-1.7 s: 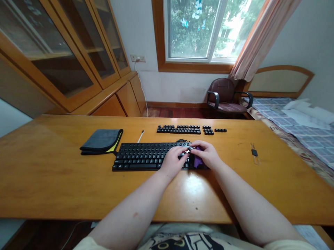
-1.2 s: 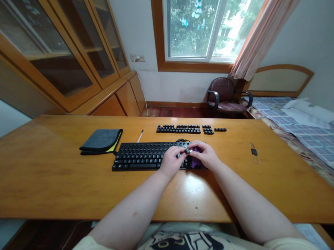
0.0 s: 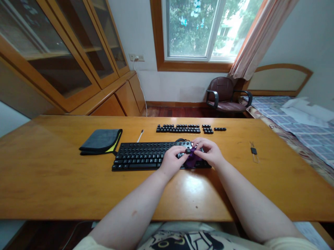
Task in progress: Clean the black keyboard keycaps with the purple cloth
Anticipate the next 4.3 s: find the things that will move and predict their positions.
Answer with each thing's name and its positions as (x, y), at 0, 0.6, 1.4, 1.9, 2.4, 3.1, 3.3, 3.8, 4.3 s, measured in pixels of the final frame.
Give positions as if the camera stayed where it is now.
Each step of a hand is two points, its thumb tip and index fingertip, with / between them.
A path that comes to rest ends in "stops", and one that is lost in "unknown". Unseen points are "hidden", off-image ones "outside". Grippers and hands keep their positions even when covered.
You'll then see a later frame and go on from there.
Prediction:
left hand: (188, 154)/(190, 153) (187, 152)/(188, 151) (186, 151)/(188, 150) (186, 152)/(188, 151) (185, 154)/(188, 154) (186, 155)/(189, 155) (185, 154)/(187, 153) (187, 153)/(185, 153) (183, 152)/(183, 152)
right hand: (195, 152)/(198, 154) (195, 143)/(201, 147) (189, 153)/(190, 149) (192, 151)/(191, 149) (188, 157)/(186, 148) (190, 151)/(191, 150) (193, 148)/(192, 145) (188, 154)/(188, 149) (190, 148)/(187, 148)

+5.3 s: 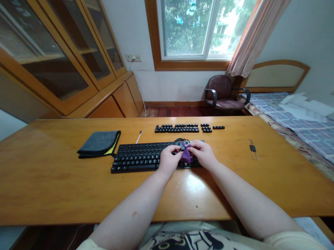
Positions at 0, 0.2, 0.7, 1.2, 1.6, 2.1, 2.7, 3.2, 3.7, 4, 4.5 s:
purple cloth: (186, 156) (188, 151) (190, 150) (187, 154) (188, 154) (195, 154) hidden hidden hidden hidden hidden
black keycap: (183, 149) (182, 147) (184, 148) (184, 149) (185, 149) (185, 150) (185, 150) (186, 151) (197, 145) (193, 148) (193, 149)
left hand: (182, 152)/(182, 150) (182, 150)/(183, 147) (183, 151)/(185, 149) (182, 154)/(186, 154) (183, 154)/(187, 154) (184, 151)/(187, 149) (185, 152)/(187, 151) (184, 153)/(187, 151) (190, 160)/(190, 150) (190, 160)/(189, 149) unknown
right hand: (188, 148)/(187, 149) (190, 146)/(188, 146) (193, 145)/(188, 145) (185, 150)/(186, 151) (187, 147)/(187, 149) (199, 144)/(197, 144) (188, 152)/(186, 149) (188, 154)/(185, 150) (199, 147)/(197, 144) (196, 149)/(193, 147) (195, 150)/(193, 148)

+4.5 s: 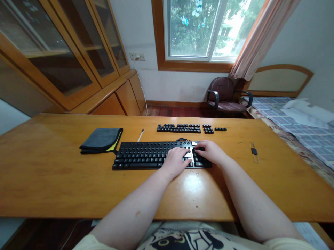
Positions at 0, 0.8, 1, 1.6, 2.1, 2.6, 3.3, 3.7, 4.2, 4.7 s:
black keyboard: (160, 155) (160, 155) (160, 155) (160, 155) (166, 155) (175, 153) stops
black keycap: (212, 132) (212, 132) (212, 132) (212, 132) (212, 132) (213, 134) (215, 137) (212, 134) (202, 140) (188, 149)
right hand: (196, 151)/(194, 149) (195, 150)/(194, 150) (194, 150)/(194, 150) (194, 150)/(194, 151) (199, 149)/(200, 149) (215, 135)/(215, 129) (215, 136)/(214, 136) (212, 136)/(212, 135) (190, 151)/(192, 151) (190, 152)/(192, 151)

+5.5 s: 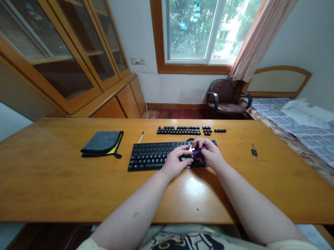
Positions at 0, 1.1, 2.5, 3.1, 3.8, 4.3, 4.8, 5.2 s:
purple cloth: (199, 156) (196, 156) (192, 157) stops
black keycap: (192, 156) (194, 157) (188, 152) (188, 150) stops
left hand: (192, 160)/(192, 154) (193, 161)/(195, 156) (186, 154)/(187, 149) (187, 153)/(187, 146) (186, 152)/(186, 147) (185, 152)/(187, 150) (187, 154)/(185, 148) (187, 155)/(184, 149)
right hand: (202, 153)/(200, 149) (193, 149)/(190, 139) (190, 154)/(191, 153) (193, 149)/(191, 149) (189, 154)/(187, 148) (189, 153)/(190, 153) (191, 150)/(190, 150) (192, 149)/(190, 149)

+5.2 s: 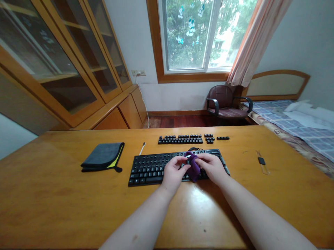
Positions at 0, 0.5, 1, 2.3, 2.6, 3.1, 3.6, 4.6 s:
purple cloth: (194, 168) (192, 169) (192, 170) (202, 160) (203, 161) (205, 163) hidden hidden
black keycap: (188, 162) (187, 165) hidden (189, 162) (190, 165) (195, 165) (203, 160) (203, 160)
left hand: (190, 166)/(187, 160) (187, 168)/(188, 164) (187, 170)/(191, 166) (189, 163)/(190, 158) (188, 164)/(190, 155) (189, 165)/(191, 156) (194, 176)/(192, 160) unknown
right hand: (195, 160)/(193, 159) (190, 167)/(189, 160) (189, 167)/(190, 167) (197, 160)/(195, 156) (192, 167)/(187, 163) (197, 166)/(196, 162) (207, 161)/(203, 158) (205, 161)/(202, 160)

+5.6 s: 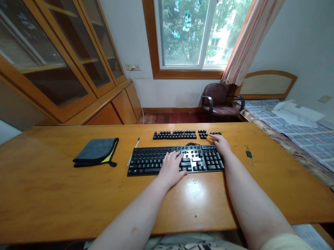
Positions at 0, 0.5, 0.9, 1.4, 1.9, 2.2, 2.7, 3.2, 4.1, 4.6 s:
black keycap: (206, 138) (206, 138) (208, 141) (184, 155) (180, 154) (180, 153) (181, 154) (183, 155) (185, 156) (182, 154)
left hand: (187, 173)/(185, 155) (186, 175)/(184, 155) (185, 174)/(183, 155) (183, 157)/(184, 149) (180, 155)/(180, 152) (182, 157)/(181, 151) (182, 158)/(181, 153) (182, 157)/(182, 155) (186, 161)/(184, 154) (182, 157)/(179, 149)
right hand: (215, 140)/(209, 134) (208, 139)/(205, 135) (208, 141)/(207, 139) (187, 157)/(184, 152) (191, 160)/(187, 156) (193, 152)/(195, 144) (187, 157)/(183, 153) (186, 157)/(183, 154) (187, 157)/(185, 158) (188, 155)/(185, 154)

